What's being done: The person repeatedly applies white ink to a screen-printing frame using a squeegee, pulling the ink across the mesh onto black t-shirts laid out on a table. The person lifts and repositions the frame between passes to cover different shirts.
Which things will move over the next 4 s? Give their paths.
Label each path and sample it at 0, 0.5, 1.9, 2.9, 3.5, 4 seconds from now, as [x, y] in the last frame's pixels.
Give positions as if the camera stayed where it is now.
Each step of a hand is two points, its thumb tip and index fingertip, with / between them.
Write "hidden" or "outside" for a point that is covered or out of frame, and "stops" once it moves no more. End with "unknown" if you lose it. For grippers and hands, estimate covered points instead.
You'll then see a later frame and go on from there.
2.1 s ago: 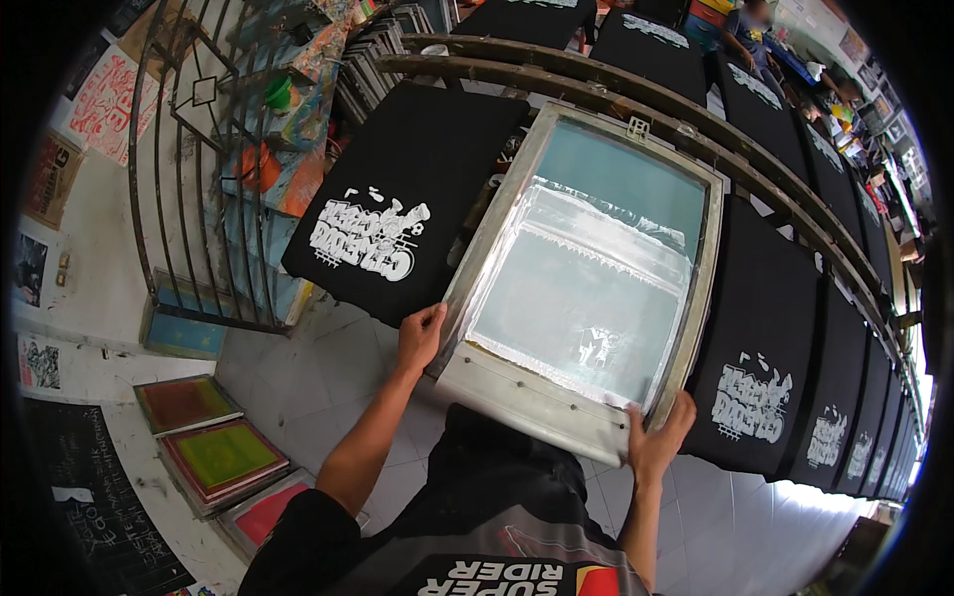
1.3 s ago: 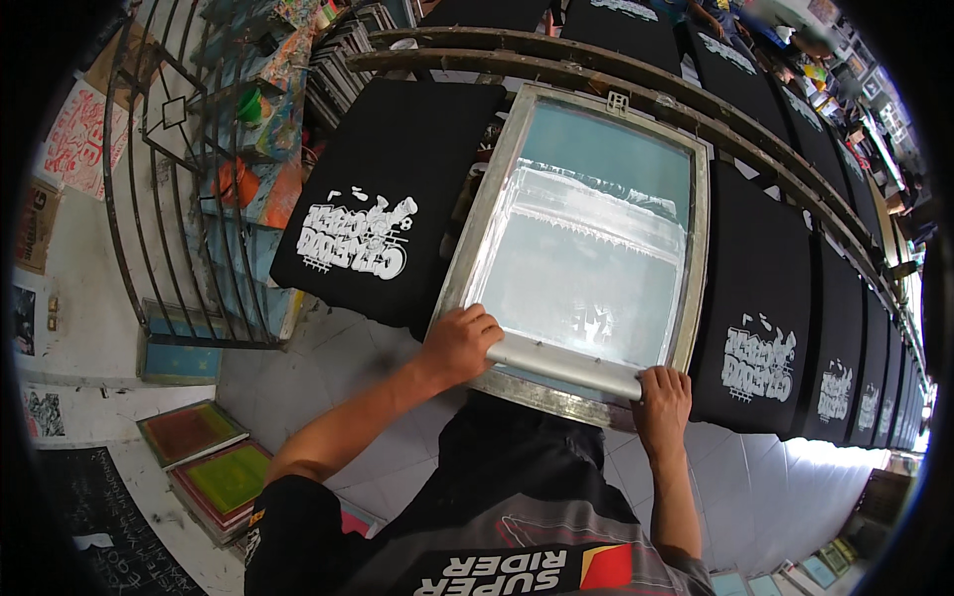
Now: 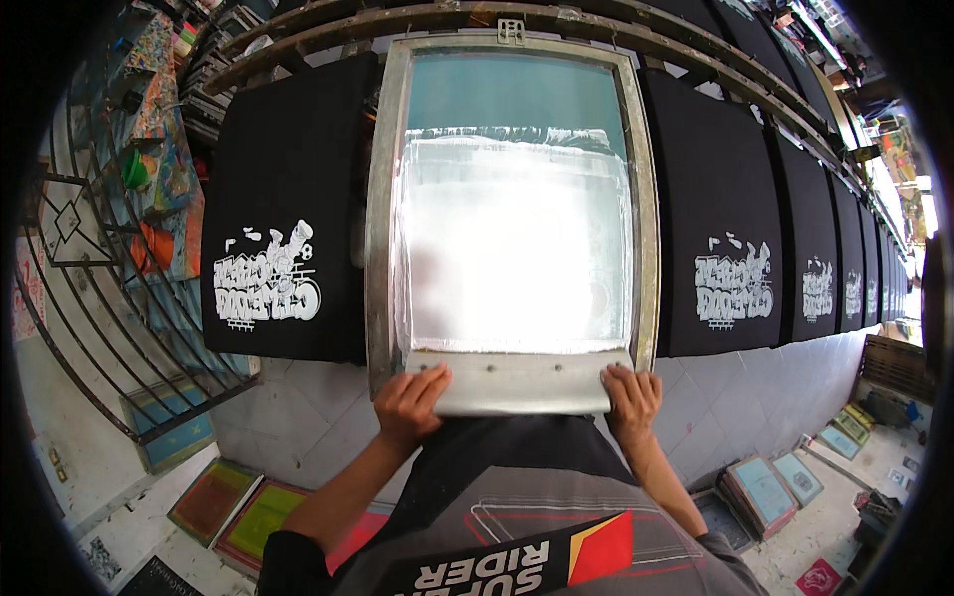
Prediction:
wide aluminum squeegee: [520, 384] [519, 381] [520, 276] [517, 377] stops
left hand: [450, 393]/[444, 371] [445, 384]/[447, 364] [440, 286]/[444, 265] [469, 411]/[455, 378] [376, 343]/[382, 370] [369, 307]/[372, 343]
right hand: [609, 383]/[605, 371] [607, 376]/[605, 362] [604, 289]/[605, 263] [596, 406]/[592, 372] [654, 323]/[643, 334] [672, 290]/[652, 293]

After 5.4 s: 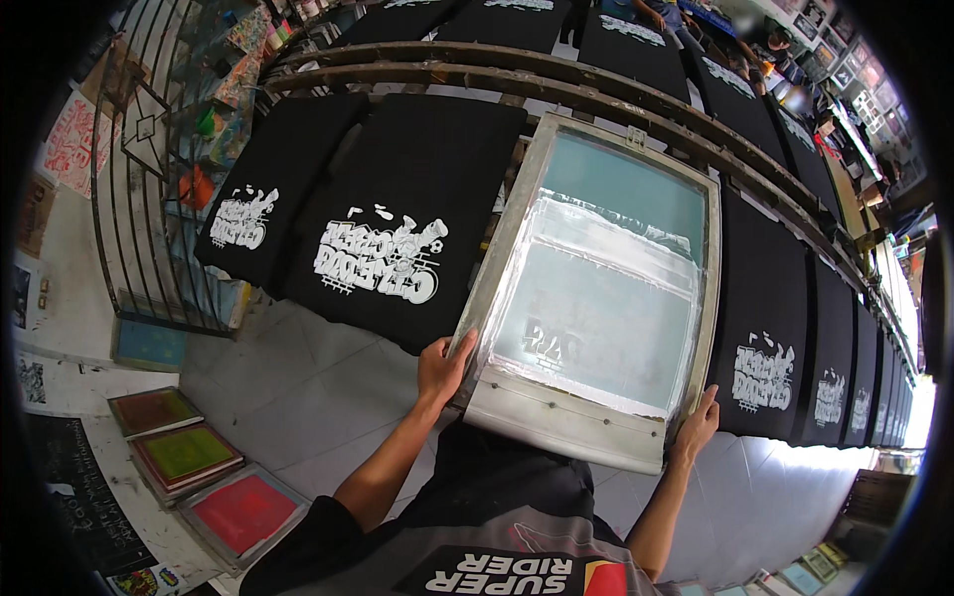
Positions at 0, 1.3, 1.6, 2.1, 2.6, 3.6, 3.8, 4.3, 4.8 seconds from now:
wide aluminum squeegee: [566, 422] [578, 405] [570, 402] [596, 376] [605, 367] [591, 399] [587, 413] [615, 285] [587, 420]
left hand: [475, 331]/[466, 351] [475, 318]/[469, 318] [517, 342]/[504, 322] [528, 376]/[545, 347] [526, 350]/[545, 334] [521, 390]/[533, 374] [513, 402]/[529, 386] [558, 275]/[562, 255] [506, 406]/[528, 391]
right hand: [715, 387]/[696, 405] [670, 393]/[695, 374] [636, 443]/[641, 412] [660, 405]/[667, 385] [675, 382]/[676, 378] [662, 420]/[661, 407] [660, 436]/[658, 420] [679, 317]/[681, 299] [661, 435]/[658, 424]

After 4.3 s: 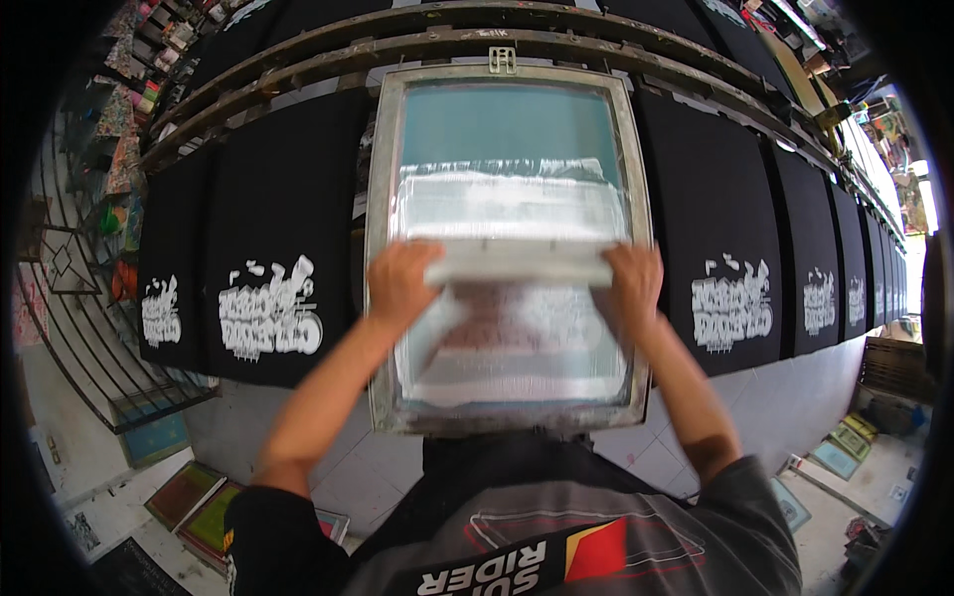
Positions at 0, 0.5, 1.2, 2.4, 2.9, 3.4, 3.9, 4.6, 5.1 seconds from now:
metal screen-printing frame with teal mesh: [510, 238] [510, 238] [510, 238] [510, 238] [514, 250] [582, 265] [734, 323] [713, 293] [716, 256]
wide aluminum squeegee: [517, 264] [517, 430] [517, 249] [513, 408] [516, 403] [563, 431] [679, 452] [702, 422] [712, 389]
left hand: [444, 277]/[441, 253] [428, 436]/[443, 418] [439, 262]/[438, 239] [393, 391]/[382, 389] [362, 339]/[377, 363] [438, 363]/[431, 361] [649, 386]/[618, 378] [644, 379]/[612, 378] [643, 343]/[615, 349]
right hand: [609, 277]/[606, 257] [611, 423]/[604, 414] [610, 262]/[608, 241] [629, 392]/[646, 365] [667, 325]/[654, 322] [718, 370]/[692, 378] [786, 426]/[774, 417] [795, 360]/[777, 372] [796, 328]/[782, 341]

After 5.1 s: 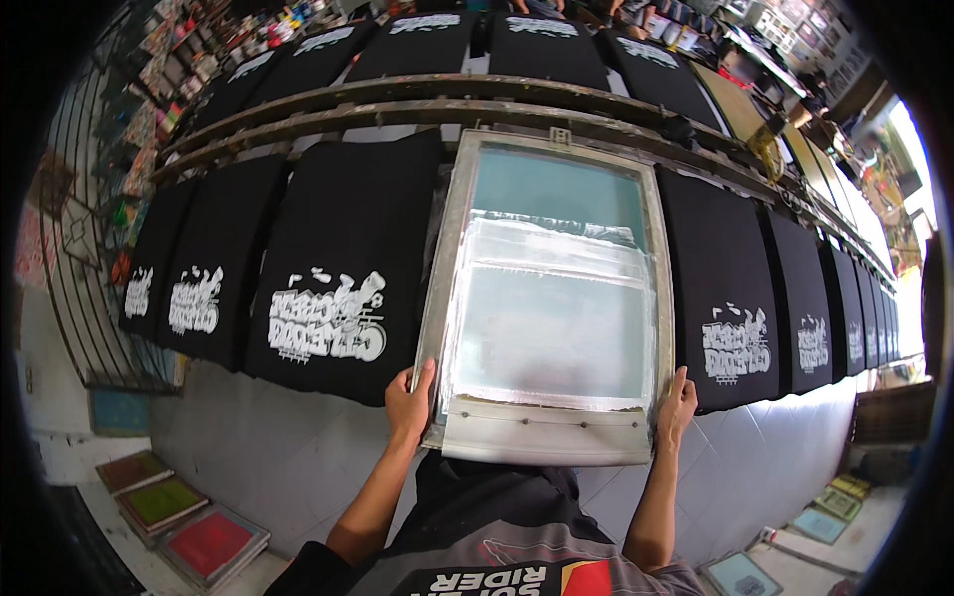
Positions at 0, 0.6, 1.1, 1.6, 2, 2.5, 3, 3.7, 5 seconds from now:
wide aluminum squeegee: [547, 432] [559, 438] [552, 434] [549, 425] [557, 408] [567, 407] [574, 269] [560, 419] [559, 435]
left hand: [433, 361]/[425, 371] [438, 372]/[431, 381] [440, 367]/[432, 371] [427, 366]/[420, 360] [507, 418]/[511, 387] [488, 406]/[504, 390] [499, 264]/[512, 253] [481, 431]/[502, 410] [491, 428]/[503, 411]
right hand: [683, 368]/[670, 387] [687, 364]/[677, 380] [675, 369]/[669, 378] [618, 447]/[621, 420] [626, 425]/[626, 403] [641, 401]/[642, 398] [643, 282]/[638, 273] [638, 432]/[635, 417] [636, 436]/[633, 424]

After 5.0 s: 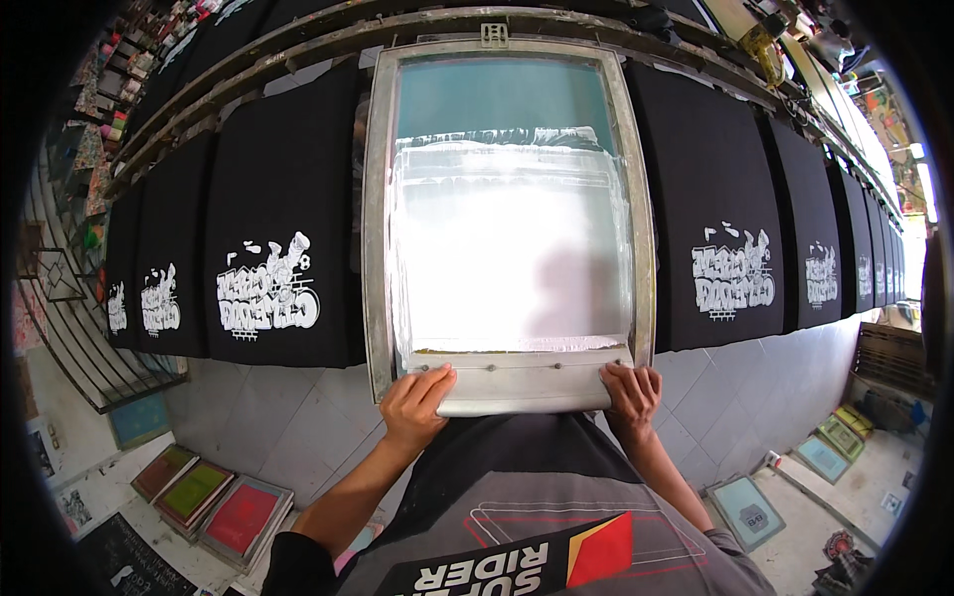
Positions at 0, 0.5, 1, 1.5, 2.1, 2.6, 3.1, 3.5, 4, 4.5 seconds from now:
wide aluminum squeegee: [520, 383] [518, 335] [512, 177] [520, 366] [518, 258] [520, 389] [519, 296] [517, 198] [518, 381] [515, 378]
left hand: [441, 384]/[450, 365] [443, 353]/[447, 329] [436, 197]/[431, 182] [437, 386]/[447, 365] [438, 276]/[441, 250] [432, 402]/[444, 379] [442, 317]/[444, 292] [441, 226]/[419, 209] [455, 399]/[452, 382] [365, 354]/[372, 360]
right hand: [610, 382]/[605, 369] [610, 333]/[602, 317] [597, 191]/[597, 176] [613, 373]/[607, 360] [606, 263]/[602, 243] [614, 386]/[607, 372] [610, 309]/[601, 286] [611, 222]/[614, 194] [598, 396]/[587, 372] [648, 332]/[652, 326]

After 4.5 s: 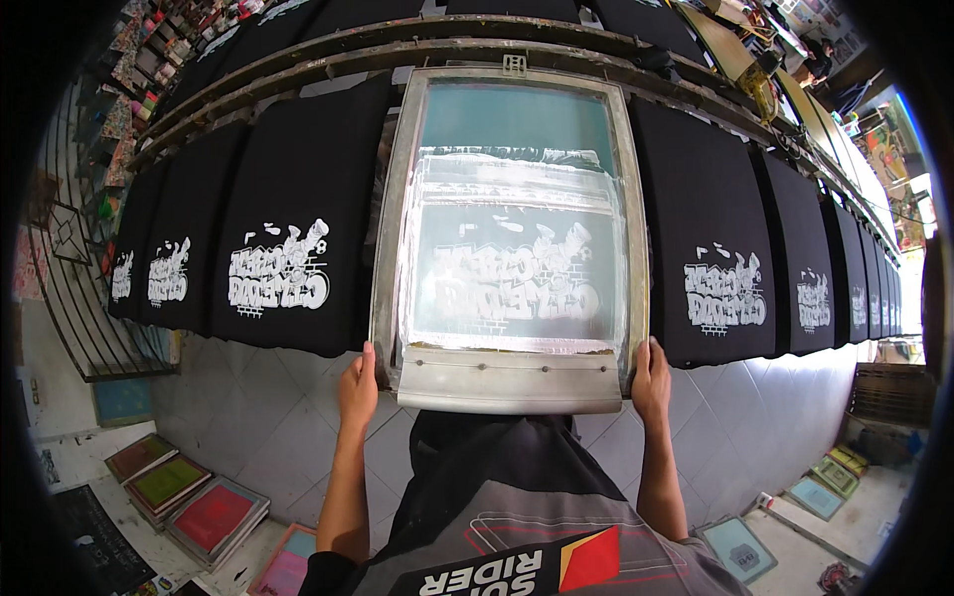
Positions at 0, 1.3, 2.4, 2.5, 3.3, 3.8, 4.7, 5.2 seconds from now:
metal screen-printing frame with teal mesh: [513, 226] [617, 268] [712, 387] [712, 387] [718, 377] stops
wide aluminum squeegee: [510, 380] [577, 433] [634, 504] [635, 504] [641, 498] [641, 498] [649, 494] [642, 492]
left hand: [367, 342]/[371, 353] [491, 347]/[473, 342] [637, 431]/[601, 407] [636, 433]/[599, 409] [638, 424]/[601, 399] [644, 430]/[607, 405] [643, 433]/[608, 411] [637, 404]/[555, 365]
right hand: [641, 343]/[646, 341] [724, 386]/[696, 398] [740, 503]/[714, 513] [743, 502]/[715, 517] [747, 494]/[719, 496] [744, 496]/[717, 498] [751, 488]/[725, 493] [749, 498]/[721, 496]

